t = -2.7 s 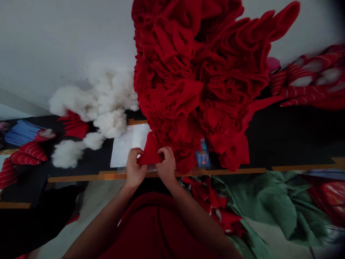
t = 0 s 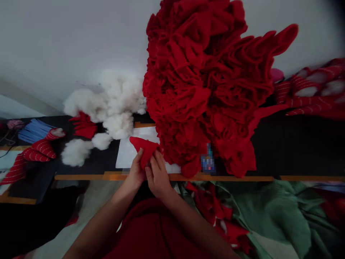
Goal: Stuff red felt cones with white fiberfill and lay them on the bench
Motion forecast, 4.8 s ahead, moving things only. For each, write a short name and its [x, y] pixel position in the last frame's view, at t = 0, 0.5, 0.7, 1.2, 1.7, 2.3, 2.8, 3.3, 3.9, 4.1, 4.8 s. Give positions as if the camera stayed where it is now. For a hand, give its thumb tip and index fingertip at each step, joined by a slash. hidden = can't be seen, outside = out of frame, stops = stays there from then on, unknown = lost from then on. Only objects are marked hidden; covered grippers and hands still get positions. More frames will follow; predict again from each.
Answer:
stuffed red felt cone: [144, 149] [145, 154] [148, 155] [136, 155] [104, 157] [125, 136] [129, 140] [144, 148] [150, 152] [152, 154] [154, 156]
left hand: [143, 148]/[151, 146] [139, 146]/[149, 146] [140, 147]/[152, 148] [127, 146]/[136, 145] [93, 151]/[104, 147] [120, 129]/[126, 130] [126, 132]/[131, 133] [138, 140]/[140, 139] [146, 151]/[146, 146] [146, 153]/[147, 148] [148, 155]/[151, 150]
right hand: [146, 168]/[147, 152] [155, 170]/[149, 161] [153, 170]/[147, 162] [153, 162]/[149, 158] [122, 135]/[117, 132] [135, 133]/[133, 132] [138, 140]/[133, 139] [152, 146]/[151, 142] [156, 151]/[157, 145] [159, 152]/[158, 147] [160, 156]/[158, 150]

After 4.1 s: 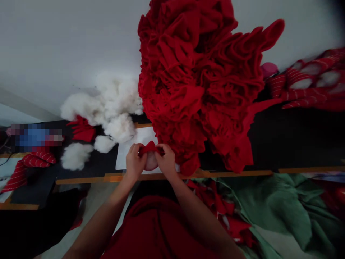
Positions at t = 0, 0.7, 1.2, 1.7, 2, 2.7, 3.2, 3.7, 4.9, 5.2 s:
stuffed red felt cone: [150, 154] [152, 156] [151, 155] [153, 154] [155, 156] [146, 153] [150, 150] [147, 151] [144, 153] [143, 153]
left hand: [144, 153]/[145, 148] [146, 155]/[149, 150] [147, 157]/[147, 147] [153, 159]/[151, 147] [148, 156]/[149, 148] [135, 146]/[142, 145] [154, 153]/[147, 140] [144, 152]/[146, 141] [138, 149]/[146, 143] [136, 148]/[145, 141]
right hand: [157, 151]/[155, 147] [159, 156]/[156, 149] [158, 157]/[156, 149] [159, 158]/[159, 145] [162, 156]/[159, 148] [154, 157]/[157, 153] unknown

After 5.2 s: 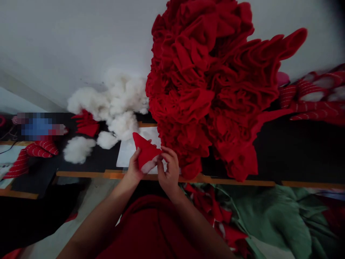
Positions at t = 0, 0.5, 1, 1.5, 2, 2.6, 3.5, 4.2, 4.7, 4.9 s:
stuffed red felt cone: [147, 153] [147, 153] [147, 153] [145, 156] [141, 159] [141, 160] [172, 159] [161, 160] [149, 166] [136, 167]
left hand: [140, 146]/[149, 141] [142, 149]/[149, 141] [143, 150]/[147, 142] [141, 151]/[146, 145] [137, 153]/[141, 149] [137, 154]/[141, 150] [165, 151]/[175, 149] [155, 150]/[165, 150] [138, 157]/[147, 156] [125, 160]/[133, 158]
right hand: [160, 161]/[158, 155] [158, 161]/[154, 156] [158, 161]/[151, 154] [161, 168]/[156, 158] [210, 172]/[213, 166] [202, 160]/[215, 153] [180, 177]/[183, 163] [182, 177]/[178, 169] [173, 175]/[170, 171] [156, 164]/[153, 160]

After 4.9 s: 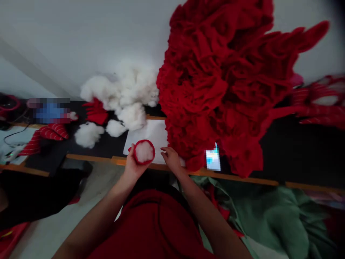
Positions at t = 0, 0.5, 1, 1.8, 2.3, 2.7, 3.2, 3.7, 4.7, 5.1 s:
stuffed red felt cone: [144, 152] [104, 154] [115, 121] [107, 102] [107, 107] [108, 109] [113, 113] [129, 118] [144, 113] [145, 114]
left hand: [134, 144]/[141, 143] [97, 154]/[103, 148] [116, 123]/[124, 122] [120, 106]/[126, 106] [119, 109]/[123, 109] [120, 111]/[124, 110] [124, 114]/[128, 114] [137, 118]/[142, 119] [143, 131]/[140, 123] [143, 129]/[140, 122]
right hand: [162, 153]/[159, 149] [137, 126]/[135, 119] [133, 121]/[131, 121] [124, 117]/[120, 116] [122, 125]/[116, 121] [121, 130]/[114, 124] [127, 137]/[118, 128] [138, 132]/[132, 124] [150, 131]/[154, 119] [153, 130]/[156, 119]

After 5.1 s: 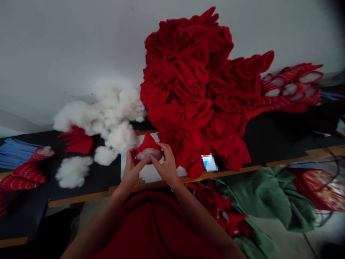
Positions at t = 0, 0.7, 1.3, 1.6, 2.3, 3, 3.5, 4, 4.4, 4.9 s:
stuffed red felt cone: [149, 149] [179, 172] [254, 210] [250, 197] hidden hidden hidden hidden hidden hidden
small white fiberfill clump: [105, 155] [105, 155] [105, 155] [105, 155] [105, 155] [106, 157] [131, 138] hidden hidden hidden
medium white fiberfill clump: [73, 171] [73, 171] [73, 171] [73, 171] [73, 171] [73, 171] [72, 170] [105, 157] [100, 149] [94, 148]
left hand: [145, 158]/[139, 150] [153, 173]/[155, 165] [205, 197]/[209, 187] [197, 193]/[199, 187] [174, 191]/[175, 185] [108, 169]/[98, 157] [83, 174]/[68, 165] [117, 158]/[111, 149] [118, 152]/[114, 144] [122, 140]/[123, 137]
right hand: [155, 157]/[156, 144] [173, 173]/[174, 157] [236, 204]/[238, 201] unknown

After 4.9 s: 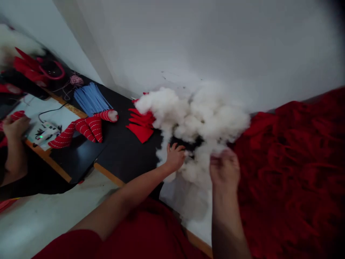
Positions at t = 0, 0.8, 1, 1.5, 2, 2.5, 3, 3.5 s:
medium white fiberfill clump: [168, 160] [156, 178] [156, 178] [156, 178] [156, 178] [156, 178] [156, 178] hidden
flat red felt cone: [142, 133] [141, 138] [140, 149] [134, 159] [134, 159] [139, 157] [139, 172] [150, 168]
flat red felt cone: hidden [141, 142] [137, 155] [122, 170] stops
wispy white fiberfill tuft: [219, 153] [177, 158] [166, 161] [156, 162] [182, 165] [155, 177] [148, 171] hidden
left hand: [187, 159]/[188, 154] [139, 137]/[140, 138] [137, 149]/[138, 150] [152, 167]/[156, 164] [166, 150]/[164, 138] [145, 165]/[144, 166] [143, 169]/[145, 168] [145, 172]/[135, 157]
right hand: [218, 151]/[220, 150] [179, 158]/[181, 155] [167, 163]/[170, 158] [154, 164]/[156, 163] [185, 166]/[189, 163] [155, 179]/[158, 175] [148, 171]/[146, 171] [150, 166]/[150, 164]

